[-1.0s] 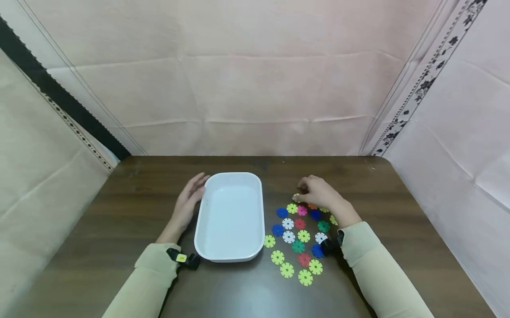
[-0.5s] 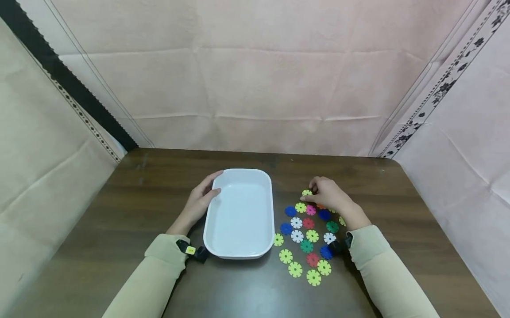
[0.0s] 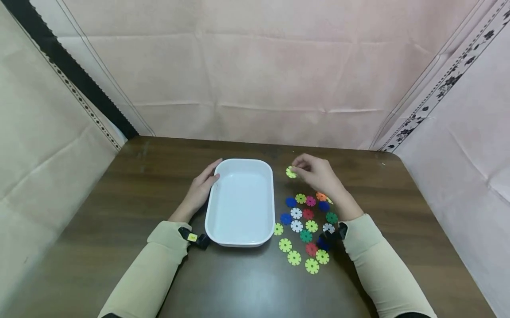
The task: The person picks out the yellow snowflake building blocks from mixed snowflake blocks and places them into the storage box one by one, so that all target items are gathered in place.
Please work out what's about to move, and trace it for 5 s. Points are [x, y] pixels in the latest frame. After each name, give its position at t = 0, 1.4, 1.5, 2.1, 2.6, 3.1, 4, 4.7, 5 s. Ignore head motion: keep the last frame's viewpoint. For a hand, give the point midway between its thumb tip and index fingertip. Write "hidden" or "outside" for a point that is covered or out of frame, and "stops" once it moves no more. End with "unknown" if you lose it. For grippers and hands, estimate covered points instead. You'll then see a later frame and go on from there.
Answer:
yellow snowflake block: [291, 172] [230, 186] stops
yellow snowflake block: [300, 199] [300, 199] [300, 199] [299, 201] [300, 201] [301, 198] [235, 182] [240, 188] [240, 188]
right hand: [290, 168] [302, 173] [311, 184] [298, 202] [298, 202] [298, 197] [232, 178] [238, 175] [277, 167]

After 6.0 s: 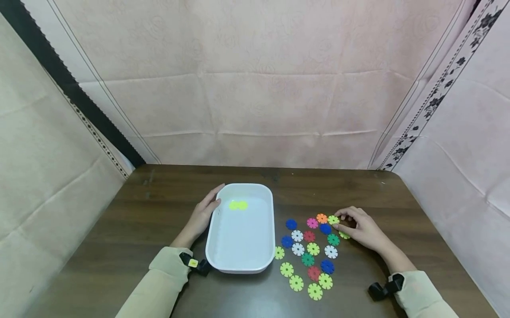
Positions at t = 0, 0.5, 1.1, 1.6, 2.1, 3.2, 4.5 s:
yellow snowflake block: [334, 220] [336, 220] [323, 205] [259, 205] [258, 209] stops
right hand: [334, 222] [337, 219] [323, 204] [254, 203] [251, 206] [297, 219] [274, 253]

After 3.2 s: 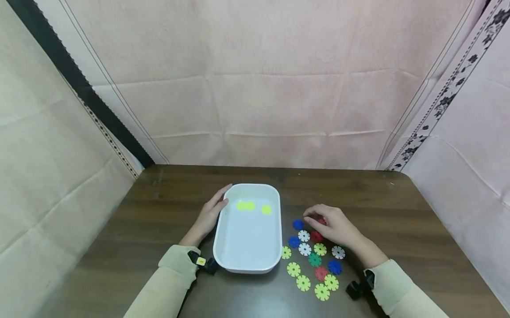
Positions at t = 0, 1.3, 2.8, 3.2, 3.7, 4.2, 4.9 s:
right hand: [303, 220] [281, 253] stops

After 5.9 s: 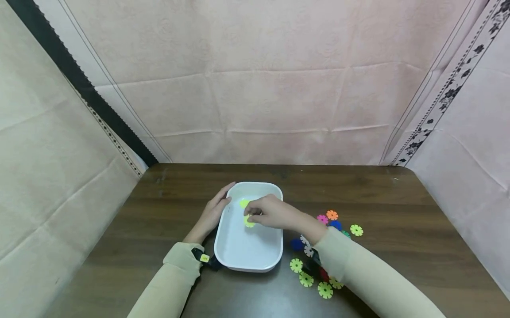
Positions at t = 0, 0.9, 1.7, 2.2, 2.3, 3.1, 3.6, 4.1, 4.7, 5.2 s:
yellow snowflake block: [356, 230] [356, 230] [363, 228] [322, 219] [304, 218] [260, 218] stops
right hand: [246, 219] [342, 224] [362, 229] [322, 216] [304, 215] [257, 216] [257, 217] [255, 211] [298, 203] [321, 242]

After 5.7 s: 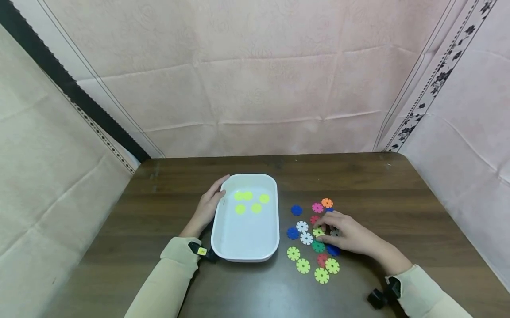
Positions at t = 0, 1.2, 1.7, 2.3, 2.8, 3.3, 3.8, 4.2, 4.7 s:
green snowflake block: [318, 246] [317, 239] [317, 238] [319, 240] [318, 240] [316, 237] [278, 222] [264, 213] [264, 214]
right hand: [314, 235] [314, 241] [315, 237] [316, 237] [316, 237] [315, 235] [277, 219] [257, 210] [261, 195]

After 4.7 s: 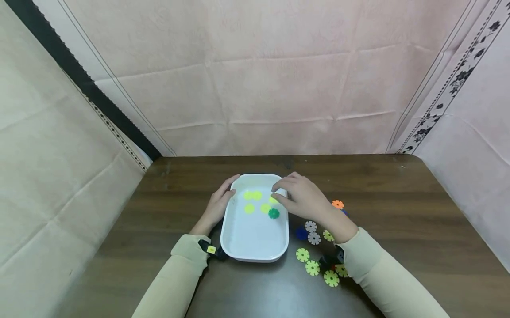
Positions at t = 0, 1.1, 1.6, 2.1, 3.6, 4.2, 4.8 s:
yellow snowflake block: [303, 254] [303, 254] [298, 255] [298, 255] [295, 253] [297, 245] [258, 227]
right hand: [271, 195] [302, 258] [300, 258] [298, 255] [295, 253] [297, 245] [256, 226]

